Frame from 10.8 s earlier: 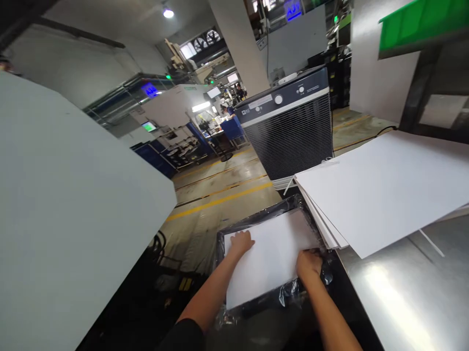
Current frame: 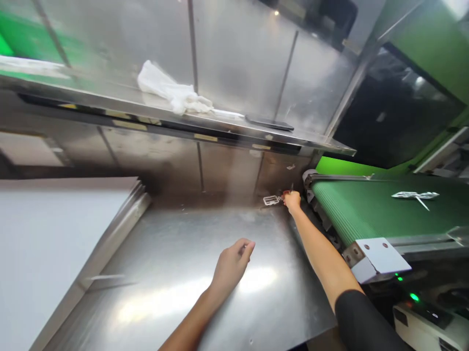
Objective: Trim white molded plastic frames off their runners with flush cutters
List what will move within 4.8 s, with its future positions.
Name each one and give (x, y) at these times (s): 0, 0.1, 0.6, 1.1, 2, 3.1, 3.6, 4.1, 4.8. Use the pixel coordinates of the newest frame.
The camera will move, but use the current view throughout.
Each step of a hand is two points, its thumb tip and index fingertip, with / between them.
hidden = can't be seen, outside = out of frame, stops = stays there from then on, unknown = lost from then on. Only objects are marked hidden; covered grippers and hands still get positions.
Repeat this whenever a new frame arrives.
flush cutters with cream handles: (292, 190) (288, 191) (303, 225) (295, 223) (293, 226) (289, 224) (293, 224) (288, 228) (287, 225)
white plastic frame: (271, 201) (261, 200) (228, 236) (226, 237) (228, 238) (221, 234) (222, 230) (227, 233) (221, 236)
curvy white plastic runner: (281, 199) (274, 200) (250, 230) (249, 235) (252, 232) (246, 231) stops
left hand: (254, 242)/(251, 253) (248, 235)/(248, 244) (224, 223)/(229, 234) (223, 225)/(225, 236) (209, 218)/(232, 233) (197, 220)/(222, 232) (206, 213)/(219, 230) (205, 216)/(223, 230) (205, 225)/(223, 228)
right hand: (285, 185)/(282, 191) (278, 191)/(278, 198) (287, 221)/(284, 220) (287, 224)/(282, 219) (281, 223)/(279, 222) (277, 225)/(277, 221) (279, 226)/(280, 222) (277, 228)/(281, 221) (280, 222)/(277, 225)

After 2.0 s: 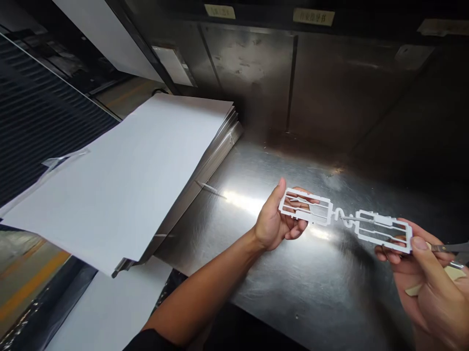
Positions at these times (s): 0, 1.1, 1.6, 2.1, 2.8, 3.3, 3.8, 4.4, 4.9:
flush cutters with cream handles: (449, 255) (449, 254) outside (430, 252) (441, 253) (449, 250) outside outside outside
white plastic frame: (306, 207) (298, 197) (302, 194) (305, 198) (298, 201) (302, 202) (305, 202) (313, 205) (309, 207)
white plastic frame: (383, 232) (377, 229) (383, 230) (380, 229) (378, 234) (385, 239) (387, 243) (394, 230) (382, 213)
curvy white plastic runner: (344, 218) (334, 211) (336, 212) (340, 215) (334, 214) (337, 216) (337, 217) (348, 217) (341, 210)
left hand: (288, 173)/(313, 204) (275, 167)/(300, 195) (287, 164)/(297, 191) (285, 168)/(301, 192) (283, 177)/(303, 191) (286, 177)/(305, 193) (290, 176)/(304, 201) (299, 192)/(312, 201) (318, 206)/(308, 198)
right hand: (412, 233)/(401, 223) (406, 236)/(403, 224) (413, 243)/(417, 234) (398, 237)/(410, 225) (424, 239)/(399, 230) (436, 244)/(407, 233) (436, 255)/(419, 238) (428, 238)/(430, 235) (430, 239)/(437, 234)

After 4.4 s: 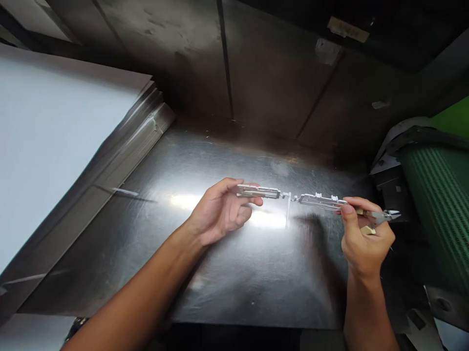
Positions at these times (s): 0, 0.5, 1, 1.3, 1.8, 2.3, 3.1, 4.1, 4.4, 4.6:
flush cutters with cream handles: (380, 217) (374, 217) (294, 220) (295, 219) (296, 220) (296, 220) (294, 221) (294, 246) (316, 232) (326, 221)
white plastic frame: (258, 192) (255, 195) (262, 202) (267, 208) (268, 210) (269, 210) (267, 212) (228, 256) (236, 262) (249, 267)
white plastic frame: (322, 202) (315, 190) (328, 195) (329, 203) (329, 204) (329, 205) (326, 204) (262, 187) (266, 198) (273, 205)
curvy white plastic runner: (289, 198) (284, 192) (297, 198) (300, 205) (300, 206) (301, 206) (297, 207) (280, 213) (291, 210) (303, 216)
left hand: (244, 182)/(258, 189) (263, 193)/(255, 186) (272, 199)/(269, 191) (277, 207)/(275, 198) (279, 207)/(277, 199) (280, 206)/(277, 200) (277, 203)/(273, 198) (274, 202)/(268, 209) (283, 207)/(284, 226) (292, 216)/(283, 220)
right hand: (343, 203)/(345, 201) (345, 204)/(349, 199) (293, 226)/(280, 226) (295, 225)/(285, 234) (293, 225)/(285, 233) (295, 225)/(286, 234) (287, 229)/(289, 236) (273, 245)/(275, 240) (289, 230)/(293, 226) (304, 216)/(303, 220)

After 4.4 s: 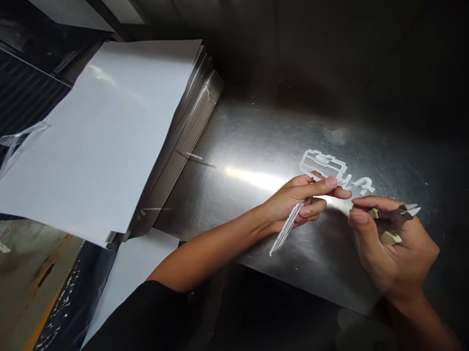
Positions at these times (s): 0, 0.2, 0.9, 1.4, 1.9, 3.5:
flush cutters with cream handles: (396, 216) (417, 205) (366, 193) (370, 193) (371, 193) (339, 202)
white plastic frame: (285, 229) (300, 238) (299, 221) (301, 223) (304, 223) (260, 223)
white plastic frame: (322, 166) (333, 175) (338, 167) (339, 171) (341, 172) (287, 165)
curvy white plastic runner: (358, 183) (377, 193) (385, 170) (390, 174) (390, 176) (326, 192)
left hand: (348, 178)/(344, 202) (362, 190)/(342, 195) (337, 166)/(320, 172) (339, 169)/(324, 174) (342, 170)/(325, 175) (310, 167)/(322, 161)
right hand: (351, 208)/(354, 204) (376, 194)/(371, 199) (370, 196)/(366, 174) (371, 195)/(379, 166) (368, 196)/(393, 163) (349, 213)/(344, 207)

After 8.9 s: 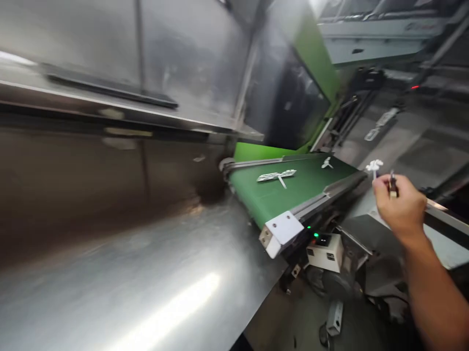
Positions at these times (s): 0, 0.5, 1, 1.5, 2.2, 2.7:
flush cutters with cream handles: (393, 185) (355, 171) (293, 165) (250, 208) (205, 228) (195, 231)
pair of white plastic frames on a runner: (277, 176) (277, 176) (277, 176) (183, 213) (104, 288) (127, 278)
right hand: (376, 182)/(378, 184) (327, 170)/(330, 169) (285, 169)/(289, 171) (232, 208)/(230, 195) (188, 237)/(186, 241) (184, 239)/(185, 254)

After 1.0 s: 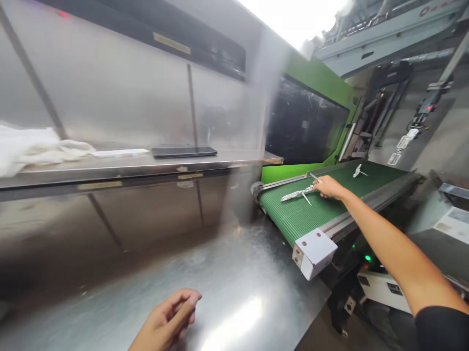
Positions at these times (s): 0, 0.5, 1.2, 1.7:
flush cutters with cream handles: (316, 179) (272, 227) (241, 247) (233, 250)
pair of white plastic frames on a runner: (301, 193) (223, 234) (175, 294) (188, 288)
left hand: (200, 292)/(192, 306) (185, 308)/(156, 276) (137, 289)/(131, 320) (148, 288)/(159, 295)
right hand: (308, 184)/(313, 186) (257, 227)/(255, 215) (228, 255)/(227, 259) (225, 257)/(227, 271)

